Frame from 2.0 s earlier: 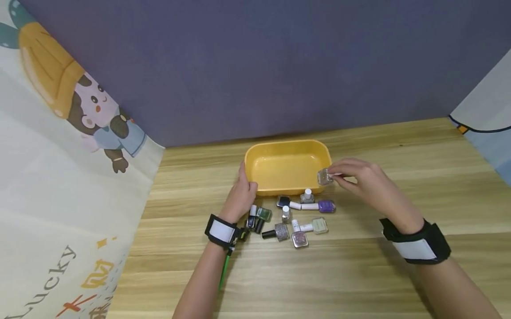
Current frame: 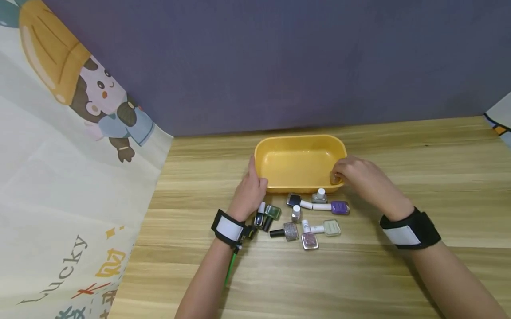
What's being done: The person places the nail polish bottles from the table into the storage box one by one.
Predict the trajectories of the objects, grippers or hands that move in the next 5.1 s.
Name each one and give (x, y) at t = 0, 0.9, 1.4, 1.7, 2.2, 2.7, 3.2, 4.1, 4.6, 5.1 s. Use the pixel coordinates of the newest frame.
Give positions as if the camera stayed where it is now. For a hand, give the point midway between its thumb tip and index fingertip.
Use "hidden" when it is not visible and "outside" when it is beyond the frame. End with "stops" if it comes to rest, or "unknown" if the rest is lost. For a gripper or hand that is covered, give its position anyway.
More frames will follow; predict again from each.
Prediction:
silver glitter nail polish bottle with white cap: (320, 196) (320, 196) (320, 196) (318, 195) (319, 196) (319, 199) (319, 202) (311, 197) (317, 178) (323, 173)
right hand: (340, 178) (337, 174) (324, 188) (320, 196) (323, 198) (325, 200) (327, 204) (320, 198) (327, 179) (330, 174)

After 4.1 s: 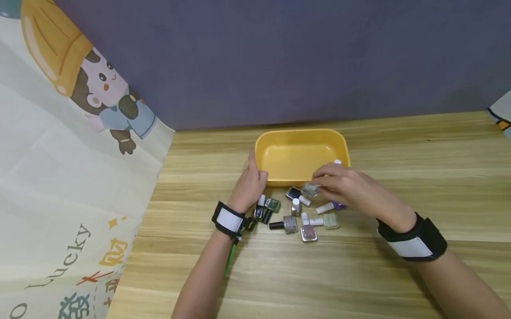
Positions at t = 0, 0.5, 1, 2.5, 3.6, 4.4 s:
silver glitter nail polish bottle with white cap: (311, 191) (317, 171) (323, 167) (326, 171) hidden (330, 166)
right hand: (320, 191) (326, 173) (330, 168) (331, 168) (311, 183) (295, 210)

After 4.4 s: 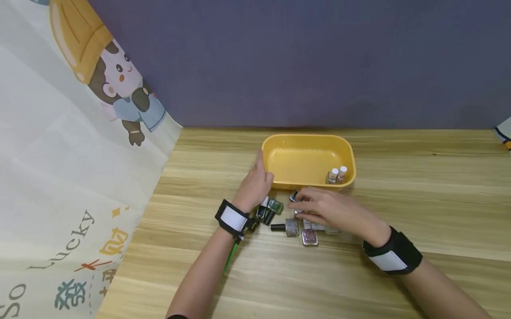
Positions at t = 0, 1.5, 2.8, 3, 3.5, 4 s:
champagne glitter nail polish bottle with white cap: (298, 214) (301, 213) (308, 192) (309, 191) (314, 184) (319, 179)
right hand: (297, 215) (304, 212) (312, 193) (313, 191) (320, 185) (326, 180)

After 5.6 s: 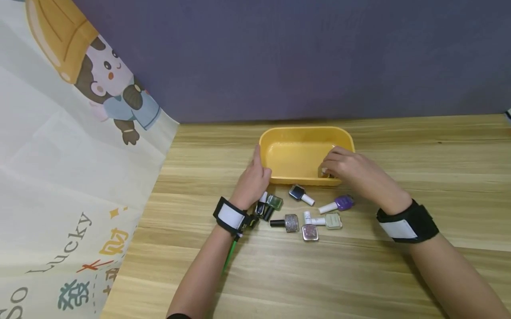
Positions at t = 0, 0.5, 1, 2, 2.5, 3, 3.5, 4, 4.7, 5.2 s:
black nail polish bottle with white cap: (299, 193) (299, 193) (299, 193) (299, 193) (297, 192) (296, 193) (297, 200) (298, 204) (299, 204) (301, 195)
right hand: (330, 173) (326, 174) (325, 172) (308, 190) (309, 200) (311, 195) (308, 196) (312, 198) (308, 204) (311, 196)

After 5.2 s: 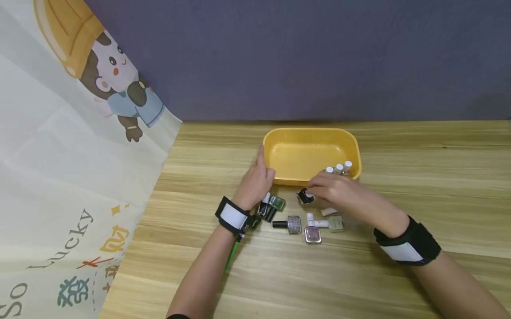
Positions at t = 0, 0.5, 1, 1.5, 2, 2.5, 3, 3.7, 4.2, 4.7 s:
black nail polish bottle with white cap: (305, 197) (310, 189) (314, 182) (318, 176) (322, 173) (322, 173) (320, 175) stops
right hand: (315, 198) (323, 192) (328, 184) (331, 178) (334, 174) (334, 175) (330, 176) (327, 178) stops

